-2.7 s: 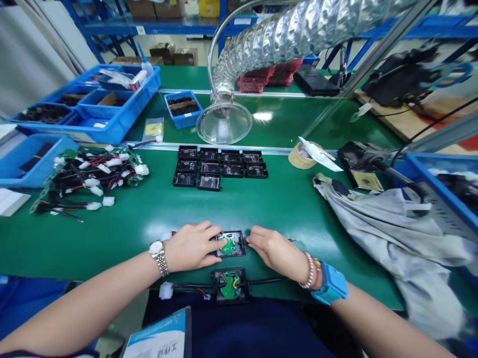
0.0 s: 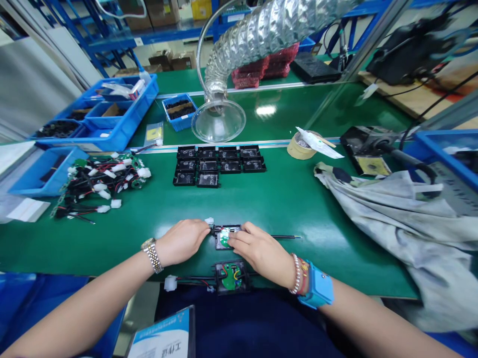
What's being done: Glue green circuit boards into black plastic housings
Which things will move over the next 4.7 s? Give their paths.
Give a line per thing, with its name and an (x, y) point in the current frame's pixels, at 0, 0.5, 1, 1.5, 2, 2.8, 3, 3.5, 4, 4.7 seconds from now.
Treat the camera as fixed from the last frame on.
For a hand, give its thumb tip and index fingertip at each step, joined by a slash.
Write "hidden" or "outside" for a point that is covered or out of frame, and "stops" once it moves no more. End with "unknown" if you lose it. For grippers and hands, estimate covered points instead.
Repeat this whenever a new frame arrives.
left hand: (209, 228)/(205, 238) (211, 237)/(217, 232) (202, 216)/(200, 224) (212, 234)/(210, 238) (210, 237)/(209, 240) (209, 236)/(211, 241) (208, 237)/(210, 240) (210, 238)/(210, 242) (216, 253)/(218, 236) (229, 248)/(230, 236)
right hand: (234, 246)/(228, 245) (234, 246)/(229, 246) (235, 246)/(229, 246) (234, 246)/(229, 246) (230, 247)/(220, 236) (232, 246)/(222, 232) (232, 247)/(223, 231) (232, 247)/(222, 232) (239, 249)/(230, 225) (251, 234)/(243, 235)

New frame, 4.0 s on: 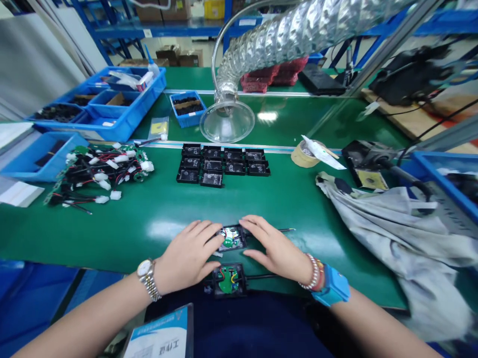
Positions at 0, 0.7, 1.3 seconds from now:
left hand: (218, 254)/(220, 237) (229, 250)/(231, 238) (226, 250)/(234, 237)
right hand: (241, 252)/(233, 227) (252, 237)/(244, 238) (251, 238)/(244, 239)

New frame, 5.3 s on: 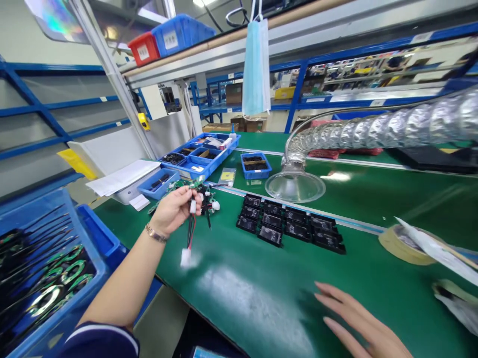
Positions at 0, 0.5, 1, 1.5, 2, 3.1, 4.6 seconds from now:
round green circuit board with wires: (197, 186) (269, 294) (280, 307) (288, 306) (287, 295) stops
black plastic housing: (270, 235) (270, 235) (270, 235) (296, 293) stops
white glue tube: (441, 254) (441, 254) (441, 254) (441, 254) (446, 252) outside outside
left hand: (193, 189)/(193, 192) (260, 289)/(254, 299) (267, 297)/(263, 308) (278, 302)/(267, 312) (281, 295)/(271, 304) (277, 298)/(274, 305) (275, 296)/(272, 305)
right hand: (326, 322)/(310, 296) (302, 305)/(288, 292) (284, 255)/(278, 241) (316, 300)/(316, 297) outside/(449, 262) (359, 327)/outside (349, 332)/(342, 345)

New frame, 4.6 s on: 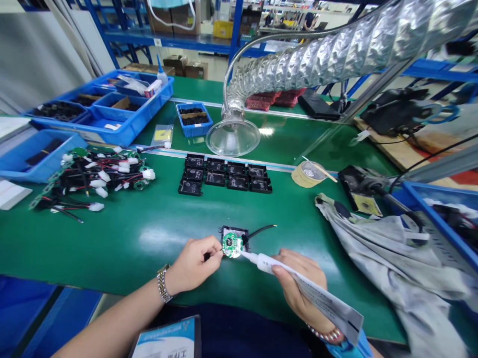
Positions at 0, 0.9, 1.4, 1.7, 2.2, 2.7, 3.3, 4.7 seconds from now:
black plastic housing: (235, 240) (235, 240) (235, 240) (235, 240) (236, 239) (236, 243) (235, 248) (235, 249)
white glue tube: (310, 288) (295, 293) (313, 209) (321, 172) (323, 177) stops
left hand: (220, 251)/(217, 259) (222, 255)/(217, 262) (220, 253)/(219, 256) (222, 250)/(224, 247) (220, 246)/(225, 241) (220, 227)/(230, 239) (224, 260)/(231, 243) (225, 257)/(233, 254)
right hand: (276, 261)/(270, 271) (261, 264)/(256, 272) (312, 193)/(299, 209) (321, 163)/(312, 167) (255, 234)/(248, 228) (267, 249)/(258, 251) (261, 253)/(255, 254) (256, 253)/(254, 257)

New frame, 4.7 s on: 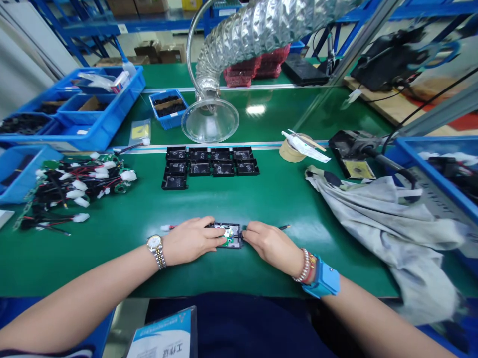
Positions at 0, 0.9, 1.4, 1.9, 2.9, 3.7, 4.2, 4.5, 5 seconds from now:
left hand: (215, 246)/(224, 241) (218, 248)/(224, 241) (216, 247)/(223, 241) (218, 247)/(222, 241) (217, 244)/(223, 242) (217, 244)/(223, 242) (202, 234)/(214, 225) (201, 225)/(202, 225) (208, 228)/(207, 233)
right hand: (247, 236)/(246, 240) (239, 246)/(234, 223) (239, 246)/(232, 225) (236, 248)/(223, 225) (240, 253)/(230, 227) (242, 243)/(236, 235) (232, 249)/(228, 241) (231, 247)/(225, 243) (233, 246)/(226, 245)

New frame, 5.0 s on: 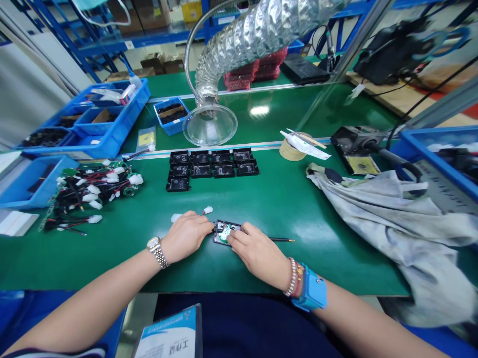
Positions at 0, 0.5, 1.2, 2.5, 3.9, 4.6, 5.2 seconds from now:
round green circuit board with wires: (225, 234) (226, 231) (226, 234) (226, 283) stops
black plastic housing: (227, 234) (228, 232) (228, 234) (227, 283) stops
black plastic housing: (178, 184) (178, 184) (178, 184) (178, 184) (229, 243) (224, 248) (224, 248)
round green circuit board with wires: hidden hidden hidden hidden hidden (178, 179) (212, 221)
left hand: (210, 226)/(210, 231) (210, 231)/(209, 235) (212, 230)/(212, 236) (120, 191)/(126, 185) (24, 171)/(34, 172) (189, 203)/(188, 201) (189, 223)/(192, 229)
right hand: (234, 244)/(228, 243) (228, 243)/(219, 230) (232, 242)/(222, 230) unknown

